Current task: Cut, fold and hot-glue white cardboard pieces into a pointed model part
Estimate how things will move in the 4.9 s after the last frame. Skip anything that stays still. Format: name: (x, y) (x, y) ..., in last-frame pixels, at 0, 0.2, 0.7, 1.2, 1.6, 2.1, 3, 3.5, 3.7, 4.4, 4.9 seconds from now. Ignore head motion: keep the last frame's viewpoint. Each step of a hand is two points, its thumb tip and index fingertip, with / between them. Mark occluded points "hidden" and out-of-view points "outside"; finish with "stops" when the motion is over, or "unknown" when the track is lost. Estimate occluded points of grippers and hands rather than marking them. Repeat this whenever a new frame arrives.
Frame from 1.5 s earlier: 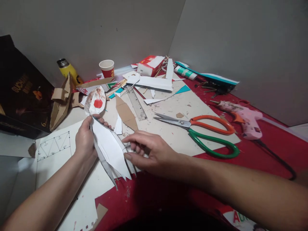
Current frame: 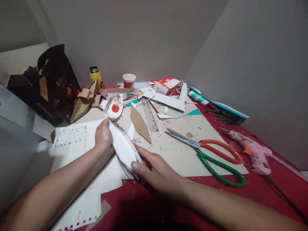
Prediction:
white cardboard hull piece with three pointed panels: (124, 148) (127, 151) (126, 147) (123, 133) (138, 118) (150, 114) (167, 121) (160, 135) (150, 167) (145, 168) (143, 165)
left hand: (112, 121)/(114, 120) (112, 123)/(114, 121) (103, 120)/(107, 119) (99, 115)/(103, 113) (106, 104)/(110, 106) (104, 109)/(109, 102) (107, 122)/(115, 115) (132, 116)/(133, 117) (151, 134)/(151, 131) (155, 144)/(155, 142) (150, 138)/(147, 139)
right hand: (132, 164)/(124, 144) (126, 182)/(123, 145) (127, 164)/(131, 142) (140, 145)/(136, 146) (172, 119)/(171, 121) (192, 109)/(179, 100) (222, 116)/(203, 98) (201, 115)/(184, 108) (183, 147)/(162, 133) (162, 149)/(150, 128) (155, 138)/(152, 140)

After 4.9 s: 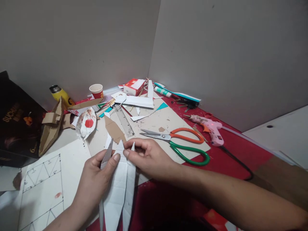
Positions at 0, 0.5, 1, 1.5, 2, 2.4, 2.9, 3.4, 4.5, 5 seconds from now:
white cardboard hull piece with three pointed panels: (117, 186) (119, 189) (121, 191) (121, 191) (124, 189) (124, 190) (122, 184) (121, 180) (123, 190) (122, 190)
left hand: (119, 154)/(121, 153) (113, 152)/(117, 143) (118, 151)/(117, 142) (119, 153)/(117, 144) (122, 160)/(122, 141) (124, 161)/(120, 141) (120, 158)/(112, 137) (118, 157)/(107, 137) (120, 152)/(113, 138) (113, 147)/(113, 141)
right hand: (123, 153)/(122, 155) (123, 152)/(127, 155) (123, 153)/(126, 155) (122, 156)/(127, 157) (124, 153)/(130, 154) (123, 154)/(125, 154) (123, 152)/(120, 158) (123, 150)/(118, 134) (120, 155)/(115, 141) (119, 157)/(113, 142)

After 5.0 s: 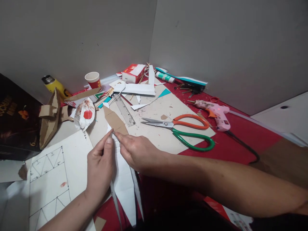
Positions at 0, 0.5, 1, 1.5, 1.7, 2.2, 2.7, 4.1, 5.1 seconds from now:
white cardboard hull piece with three pointed panels: (124, 178) (124, 179) (124, 180) (124, 180) (124, 180) (124, 180) (124, 180) (120, 174) (116, 165)
left hand: (112, 137)/(112, 131) (112, 138)/(113, 133) (112, 138)/(112, 132) (111, 138)/(112, 133) (111, 138)/(112, 133) (110, 138)/(110, 133) (111, 137)/(111, 132) (106, 132)/(105, 126) (99, 131)/(98, 125)
right hand: (120, 147)/(113, 133) (120, 147)/(113, 133) (121, 147)/(113, 133) (120, 147)/(112, 133) (119, 148)/(112, 133) (119, 148)/(112, 133) (120, 147)/(112, 133) (118, 147)/(110, 127) (115, 151)/(109, 151)

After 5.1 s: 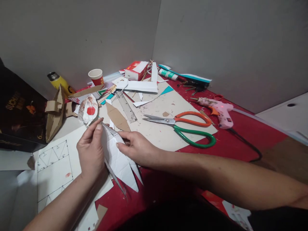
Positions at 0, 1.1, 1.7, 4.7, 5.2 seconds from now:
white cardboard hull piece with three pointed panels: (117, 157) (95, 127) (107, 102) (113, 105) (89, 117)
left hand: (101, 125)/(101, 120) (61, 100)/(64, 95) (70, 78)/(71, 71) (86, 81)/(87, 76) unknown
right hand: (117, 145)/(111, 145) (114, 153)/(114, 128) (120, 124)/(123, 107) (132, 123)/(121, 118) (164, 136)/(199, 71)

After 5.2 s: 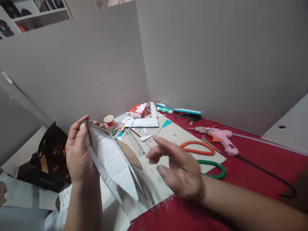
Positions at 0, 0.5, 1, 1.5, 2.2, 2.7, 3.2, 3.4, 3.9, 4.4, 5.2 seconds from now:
white cardboard hull piece with three pointed panels: (112, 158) (157, 170) (158, 167) (151, 163) (143, 168) (139, 169) (131, 160) (132, 164) (124, 163) (123, 171) (134, 181)
scissors with orange and green handles: (188, 154) (188, 154) (188, 154) (188, 154) (188, 154) (188, 154) (177, 152) (178, 153) (184, 155) (220, 137) (156, 146)
left hand: (88, 125)/(89, 119) (144, 136)/(149, 130) (153, 138)/(146, 118) (142, 154)/(141, 143) (141, 153)/(139, 147) (136, 151)/(137, 145) (128, 149)/(125, 146) (129, 149)/(128, 146) (123, 147)/(126, 143) (126, 155)/(129, 158) (140, 165)/(142, 168)
right hand: (155, 168)/(154, 137) (142, 152)/(139, 149) (146, 149)/(140, 142) (147, 144)/(142, 138) (141, 152)/(141, 150) (142, 148)/(136, 148) (188, 152)/(182, 149) (194, 153)/(185, 151) (213, 163)/(195, 155) (192, 144)/(198, 140) (146, 158)/(148, 152)

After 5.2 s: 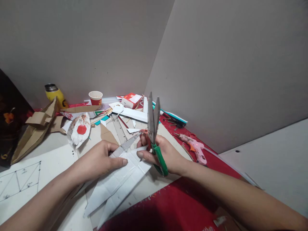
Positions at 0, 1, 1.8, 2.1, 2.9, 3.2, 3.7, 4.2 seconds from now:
white cardboard hull piece with three pointed panels: (117, 179) (124, 174) (124, 171) (101, 141) (80, 122) (87, 125) (94, 128) (106, 138)
scissors with orange and green handles: (154, 142) (154, 133) (155, 125) (154, 132) (146, 156) stops
dark red pencil: (123, 122) (123, 122) (123, 122) (123, 122) (123, 122) (123, 119) (130, 115) hidden
left hand: (129, 161)/(129, 163) (131, 164)/(129, 167) (133, 159)/(133, 153) (105, 131)/(102, 129) (83, 119)/(79, 113) (89, 120)/(83, 115) (96, 123)/(89, 116) (102, 124)/(106, 122)
right hand: (139, 154)/(142, 147) (139, 154)/(147, 144) (145, 144)/(149, 141) (150, 145)/(156, 145) (144, 138)/(143, 137) (122, 124)/(124, 122) (130, 122)/(129, 124) (122, 132)/(121, 129)

